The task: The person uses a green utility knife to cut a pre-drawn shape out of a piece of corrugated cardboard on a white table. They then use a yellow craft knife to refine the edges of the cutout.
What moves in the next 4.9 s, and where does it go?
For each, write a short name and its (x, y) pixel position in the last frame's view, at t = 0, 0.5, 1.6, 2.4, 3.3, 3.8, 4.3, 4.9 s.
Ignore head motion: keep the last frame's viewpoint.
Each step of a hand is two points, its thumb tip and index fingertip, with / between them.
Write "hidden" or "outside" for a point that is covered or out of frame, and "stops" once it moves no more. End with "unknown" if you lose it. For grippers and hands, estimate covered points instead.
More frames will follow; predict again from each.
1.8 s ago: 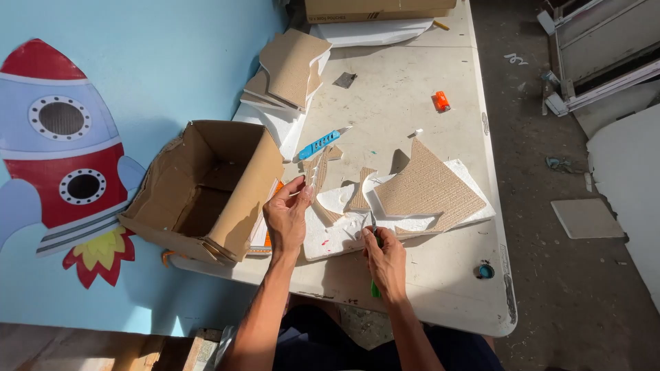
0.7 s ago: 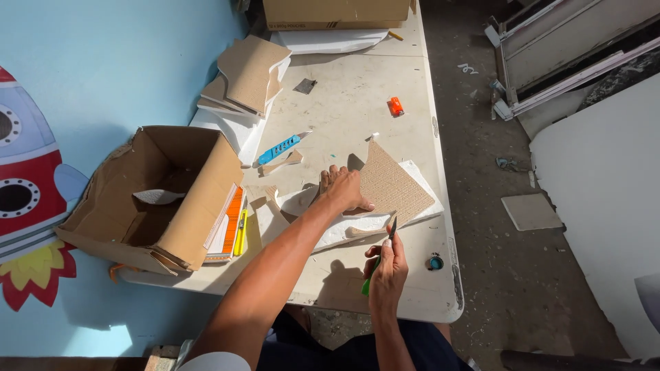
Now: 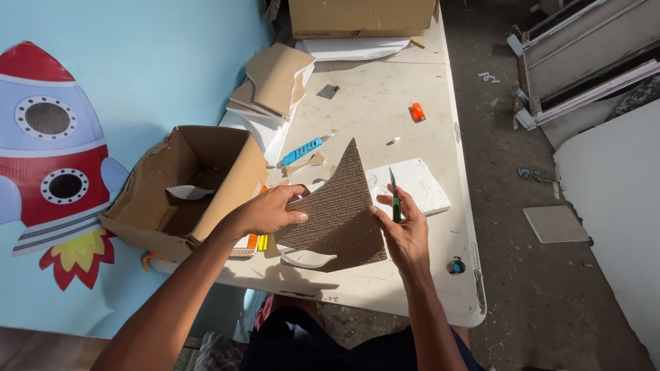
green utility knife: (395, 201) (397, 186) (353, 200) (353, 197) (361, 199) (362, 197) (360, 196) (362, 202)
large corrugated cardboard sheet: (338, 216) (326, 211) (340, 256) (346, 254) (342, 250) (341, 251) (344, 249) (347, 249)
left hand: (304, 215)/(311, 205) (336, 154)/(330, 164) (340, 202)/(344, 199) (347, 200)/(348, 198) (345, 198)/(348, 201) (346, 198)/(347, 201) (349, 206)/(346, 198) (348, 205)/(343, 195)
right hand: (365, 208)/(385, 185) (388, 199)/(393, 179) (356, 212)/(355, 205) (365, 206)/(359, 201) (376, 203)/(376, 214) (375, 199)/(375, 208) (367, 195)/(368, 199) (377, 204)/(388, 216)

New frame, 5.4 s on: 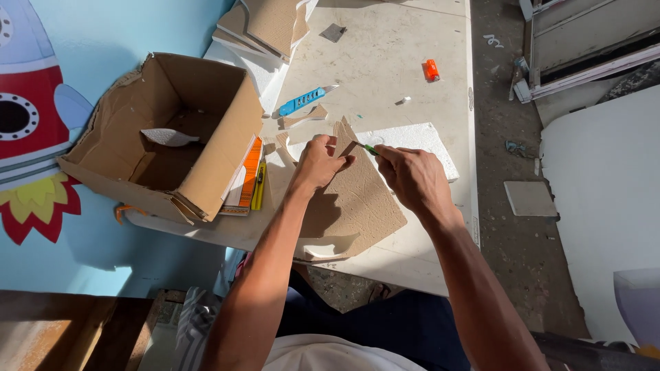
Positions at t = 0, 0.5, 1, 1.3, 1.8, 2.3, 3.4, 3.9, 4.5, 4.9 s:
green utility knife: (372, 150) (376, 155) (372, 153) (372, 158) (368, 161) (367, 164) (364, 166) (366, 171) (365, 169) (431, 158)
large corrugated cardboard sheet: (355, 201) (353, 196) (350, 193) (347, 194) (348, 189) (347, 181) (353, 167) (354, 163) (359, 162) (346, 133)
left hand: (354, 162)/(339, 149) (350, 157)/(345, 161) (356, 150)/(349, 150) (352, 147)/(344, 146) (354, 146)/(344, 146) (353, 146)/(337, 145) (347, 147)/(328, 139) (349, 149)/(327, 132) (352, 152)/(328, 134) (315, 145)/(302, 149)
right hand: (381, 157)/(379, 166) (385, 169)/(385, 175) (382, 166)/(375, 163) (381, 170)/(373, 165) (379, 174)/(370, 165) (375, 178)/(368, 169) (370, 177)/(366, 169) (371, 186)/(368, 177) (372, 181)/(366, 175) (433, 168)/(431, 166)

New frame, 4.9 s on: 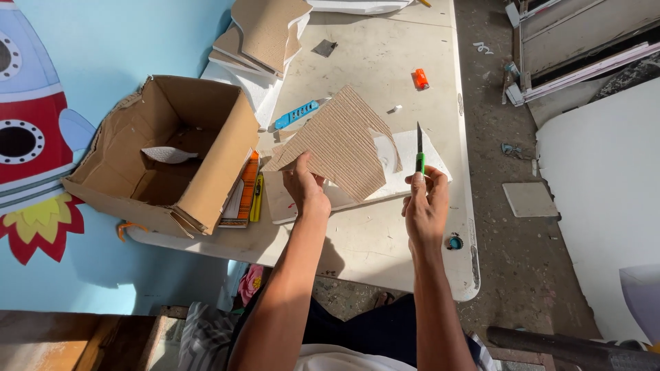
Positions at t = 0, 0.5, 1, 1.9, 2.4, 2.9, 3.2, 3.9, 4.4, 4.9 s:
green utility knife: (420, 162) (414, 160) (420, 150) (351, 177) (349, 176) (348, 174) (348, 174) (346, 166) (343, 167) (346, 162)
large corrugated cardboard sheet: (338, 142) (357, 135) (353, 143) (346, 137) (344, 135) (344, 135) (343, 134) (342, 132) (340, 131) (333, 130)
left hand: (309, 155)/(296, 160) (310, 172)/(307, 165) (337, 161)/(329, 156) (332, 162)/(326, 169) (328, 160)/(323, 171) (328, 161)/(321, 174) (328, 161)/(321, 173) (328, 163)/(321, 171) (322, 158)/(317, 170) (333, 168)/(323, 176)
right hand: (422, 172)/(420, 170) (397, 164)/(409, 162) (408, 148)/(414, 152) (352, 188)/(350, 182) (352, 187)/(349, 185) (352, 184)/(349, 183) (352, 184)/(349, 182) (352, 177)/(348, 177) (348, 178)/(346, 181) (351, 173)/(351, 173)

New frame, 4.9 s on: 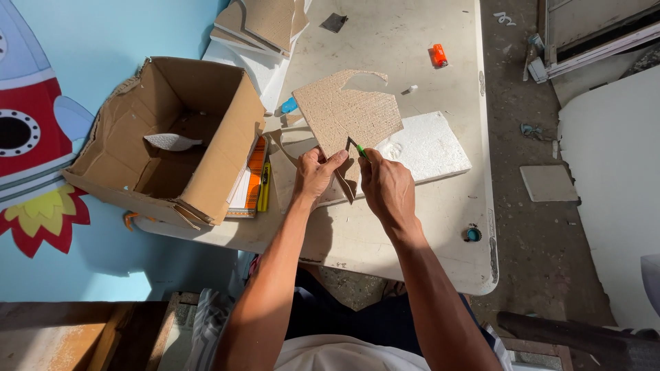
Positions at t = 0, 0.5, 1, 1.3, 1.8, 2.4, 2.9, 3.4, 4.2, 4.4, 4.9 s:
green utility knife: (360, 150) (366, 160) (366, 163) (361, 161) (363, 168) (362, 178) (360, 163) (359, 168) (365, 185) (366, 179) (366, 190)
large corrugated cardboard sheet: (345, 114) (351, 110) (350, 111) (348, 110) (348, 112) (346, 112) (335, 96) (336, 98) (344, 97) (344, 98) (356, 109)
left hand: (344, 155)/(334, 163) (343, 151)/(335, 160) (343, 153)/(335, 161) (343, 155)/(336, 163) (342, 155)/(336, 163) (342, 155)/(336, 163) (348, 159)/(339, 162) (345, 160)/(338, 162) (348, 160)/(340, 160) (349, 158)/(341, 157) (355, 160)/(343, 153)
right hand: (365, 162)/(364, 162) (374, 172)/(368, 164) (375, 174)/(370, 168) (368, 171)/(363, 166) (370, 181)/(366, 175) (369, 189)/(365, 183) (367, 174)/(361, 170) (366, 181)/(361, 175) (374, 200)/(370, 191) (376, 191)/(369, 184) (375, 204)/(370, 193)

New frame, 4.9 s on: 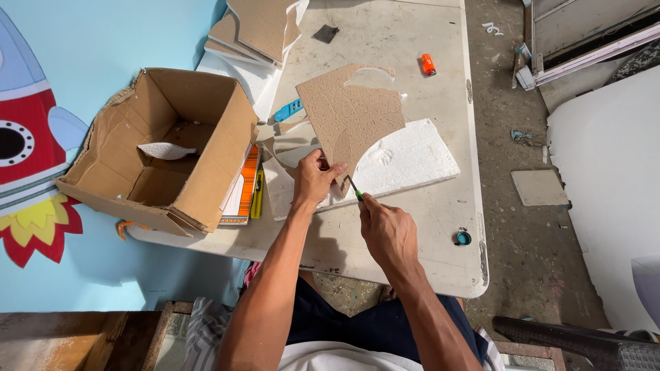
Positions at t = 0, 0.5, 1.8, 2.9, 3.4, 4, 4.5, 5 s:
green utility knife: (358, 194) (360, 200) (391, 199) (391, 174) (388, 165) (382, 182) (362, 200) (358, 195)
large corrugated cardboard sheet: (348, 115) (349, 118) (337, 101) (305, 102) (296, 116) stops
brown leaf-shaped cardboard cutout: hidden hidden hidden (343, 166) (348, 171) (346, 179) (338, 179) (339, 181)
left hand: (347, 165)/(336, 158) (347, 164)/(337, 158) (338, 152)/(333, 157) (323, 155)/(319, 155) (356, 167)/(340, 139) (349, 188)/(352, 179) (345, 187)/(348, 180) (346, 188)/(347, 182)
right hand: (366, 207)/(362, 197) (367, 212)/(363, 203) (388, 208)/(393, 207) (368, 178)/(377, 180) (372, 182)/(376, 175) (371, 188)/(377, 189) (367, 222)/(365, 204) (362, 212)/(360, 196)

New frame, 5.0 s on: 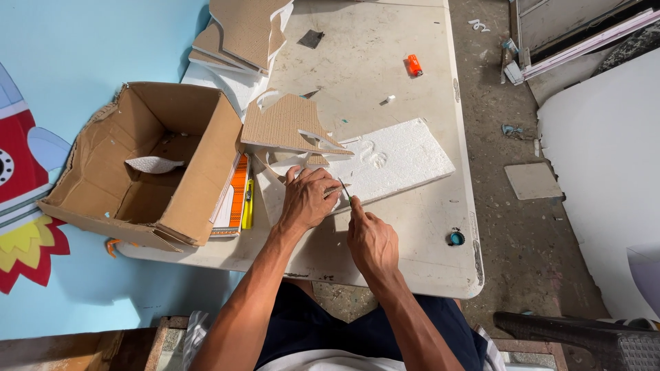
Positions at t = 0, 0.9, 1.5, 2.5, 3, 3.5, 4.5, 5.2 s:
green utility knife: (350, 200) (363, 178) (347, 201) (347, 203) (345, 200) (346, 205) (369, 186) (367, 155)
brown leaf-shaped cardboard cutout: (330, 187) (327, 166) (329, 164) (331, 165) (331, 164) (331, 165) (327, 171) (330, 173)
left hand: (338, 193)/(339, 187) (337, 170)/(318, 160) (331, 169)/(325, 155) (333, 170)/(325, 154) (330, 171)/(323, 157) (333, 170)/(325, 155) (323, 170)/(321, 165) (326, 169)/(326, 168)
right hand: (355, 217)/(352, 201) (347, 188)/(356, 185) (353, 213)/(353, 203) (356, 215)/(351, 204) (355, 212)/(350, 202) (355, 217)/(349, 207) (350, 192)/(353, 192) (368, 152)/(364, 154)

